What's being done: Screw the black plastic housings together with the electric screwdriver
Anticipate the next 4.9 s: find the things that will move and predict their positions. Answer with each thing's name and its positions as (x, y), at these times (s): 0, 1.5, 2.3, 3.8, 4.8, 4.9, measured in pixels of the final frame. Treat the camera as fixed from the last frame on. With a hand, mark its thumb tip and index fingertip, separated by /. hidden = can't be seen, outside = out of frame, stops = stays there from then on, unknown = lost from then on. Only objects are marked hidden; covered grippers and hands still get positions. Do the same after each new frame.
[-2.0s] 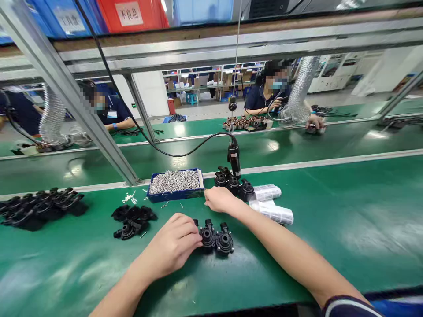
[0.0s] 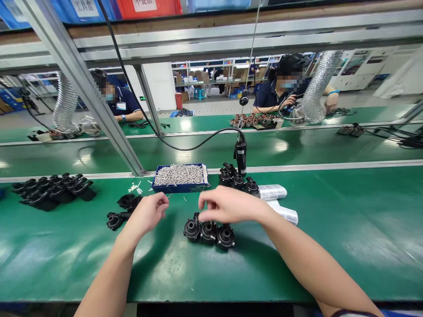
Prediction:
left hand: (165, 205)/(166, 208) (186, 207)/(193, 206) (169, 203)/(172, 207) (185, 215)/(186, 210) (189, 231)/(185, 218) (189, 230)/(185, 217)
right hand: (199, 220)/(201, 212) (208, 221)/(206, 217) (207, 205)/(200, 207) (194, 212)/(190, 216) (209, 233)/(214, 236) (212, 234)/(217, 239)

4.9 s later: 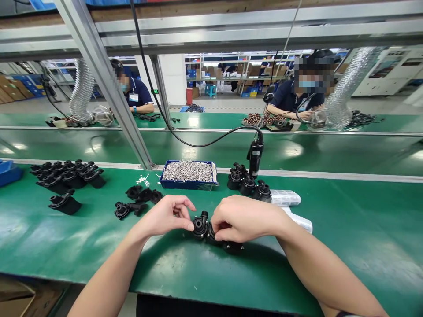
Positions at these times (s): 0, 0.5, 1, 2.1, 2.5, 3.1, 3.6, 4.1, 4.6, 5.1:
black electric screwdriver: (255, 156) (255, 156) (255, 156) (321, 154) (292, 163) (275, 161) (267, 162) (263, 166) (278, 171) (265, 175)
black plastic pump housing: (233, 245) (233, 245) (232, 235) (236, 206) (236, 207) (236, 207) (236, 206) (236, 207) (239, 210) (238, 210)
left hand: (197, 229)/(193, 214) (202, 249)/(199, 216) (241, 253)/(243, 242) (242, 217)/(251, 207) (240, 213)/(236, 201) (242, 210)/(236, 203) (243, 211)/(235, 203) (244, 211)/(234, 203) (247, 213)/(240, 205) (247, 213)/(241, 207)
right hand: (221, 236)/(227, 241) (228, 240)/(235, 238) (254, 170)/(255, 167) (297, 138)/(297, 141) (267, 157)/(272, 151) (257, 153)/(263, 150) (249, 155)/(257, 151) (245, 159)/(253, 156) (254, 166)/(262, 159) (243, 169)/(252, 163)

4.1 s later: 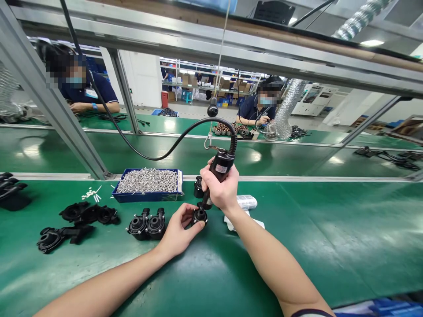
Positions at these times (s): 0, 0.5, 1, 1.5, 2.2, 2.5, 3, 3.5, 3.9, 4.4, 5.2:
black electric screwdriver: (217, 176) (225, 183) (216, 187) (212, 187) (215, 185) (226, 179) (216, 179) (214, 180) (230, 178) (224, 177) (217, 177)
black plastic pump housing: (199, 217) (201, 220) (198, 221) (197, 221) (200, 224) (202, 224) (200, 222) (199, 223) (191, 210) stops
left hand: (205, 222)/(197, 213) (207, 224)/(203, 214) (207, 224)/(203, 217) (208, 224)/(203, 212) (210, 228)/(204, 217) (209, 230)/(203, 215) (210, 231)/(200, 213) (212, 231)/(200, 215) (200, 215)/(193, 204) stops
right hand: (200, 169)/(209, 165) (202, 179)/(212, 171) (193, 182)/(204, 174) (191, 187)/(199, 181) (196, 180)/(204, 175) (210, 171)/(219, 165) (196, 173)/(205, 169) (193, 176)/(202, 171) (209, 169)/(221, 166) (207, 170)/(217, 165) (195, 170)/(208, 166)

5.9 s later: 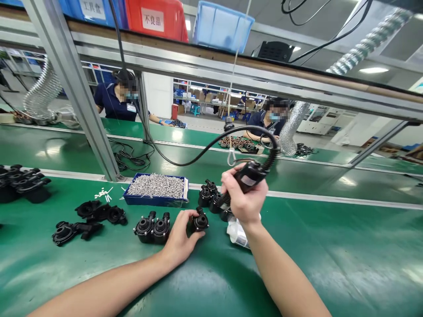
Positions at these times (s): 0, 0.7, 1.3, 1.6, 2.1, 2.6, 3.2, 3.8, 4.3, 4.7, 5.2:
black electric screwdriver: (241, 183) (245, 182) (232, 178) (238, 184) (231, 183) (227, 186) (223, 191) (223, 196) (218, 196) (216, 199) (230, 191)
black plastic pump housing: (200, 222) (203, 198) stops
black plastic pump housing: (161, 229) (171, 230) (181, 231) (201, 229) (203, 226) (203, 226) (203, 229) (202, 232) (202, 230) (202, 231) (206, 235)
left hand: (200, 229)/(195, 217) (162, 233)/(182, 204) (174, 242)/(193, 215) (208, 239)/(202, 210) (204, 233)/(203, 224) (206, 234)/(201, 226) (208, 237)/(202, 226) (210, 237)/(206, 229) (211, 237)/(206, 227) (213, 238)/(206, 226) (211, 243)/(206, 227)
right hand: (223, 174)/(234, 172) (225, 174)/(235, 173) (218, 168)/(226, 169) (223, 172)/(232, 170) (214, 176)/(223, 174) (211, 181)/(218, 179) (207, 184)/(215, 182) (208, 190)/(217, 186) (202, 194)/(209, 191) (198, 198)/(205, 193) (216, 182)/(226, 180)

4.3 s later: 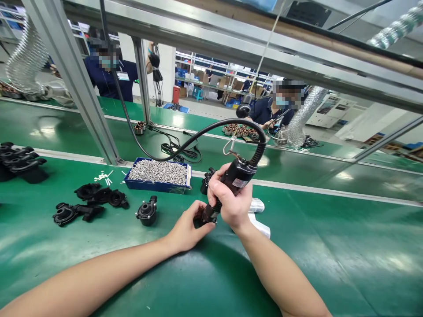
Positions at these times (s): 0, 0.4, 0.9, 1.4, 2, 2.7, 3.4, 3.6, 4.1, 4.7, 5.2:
black electric screwdriver: (231, 185) (228, 188) (243, 181) (235, 179) (229, 179) (243, 178) (232, 179) (230, 180) (259, 177) (254, 174) (252, 175)
black plastic pump housing: (206, 217) (206, 219) (210, 222) (210, 220) (210, 220) (201, 206) (202, 205) (201, 206) (201, 206) hidden hidden
black plastic pump housing: (147, 212) (147, 212) (147, 212) (147, 212) (147, 212) (147, 212) (147, 212) (147, 212) (147, 212) (147, 212) (168, 213)
left hand: (215, 224)/(210, 215) (217, 225)/(210, 213) (215, 230)/(210, 215) (217, 232)/(207, 211) (219, 234)/(206, 213) (206, 211)/(201, 202) (208, 212)/(200, 202) (207, 212)/(200, 204) (207, 215)/(198, 199) (206, 211)/(201, 195) unknown
right hand: (213, 182)/(220, 180) (207, 186)/(215, 181) (229, 170)/(239, 168) (217, 171)/(227, 171) (211, 171)/(220, 171) (226, 169)/(235, 171) (213, 171)/(222, 172) (211, 171)/(221, 172) (238, 165)/(249, 166) (224, 169)/(241, 172) unknown

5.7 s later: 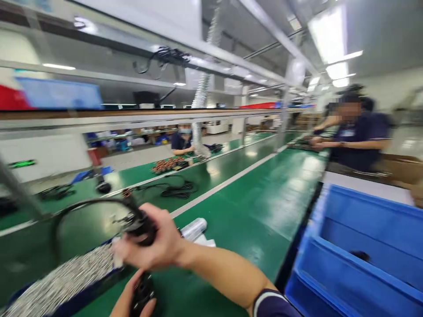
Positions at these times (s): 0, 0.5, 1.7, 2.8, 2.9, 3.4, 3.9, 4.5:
black electric screwdriver: (135, 229) (136, 230) (133, 234) (116, 255) (116, 256) (118, 259) (129, 241) (119, 244)
black plastic pump housing: outside (139, 292) (138, 293) (136, 300) (134, 301) (135, 301) (141, 299) (140, 298)
left hand: (166, 273)/(155, 247) (145, 295)/(142, 284) (146, 296)/(140, 290) (152, 295)/(147, 285) (153, 294)/(147, 282) (154, 294)/(147, 283) (153, 301)/(146, 288) (154, 301)/(144, 285)

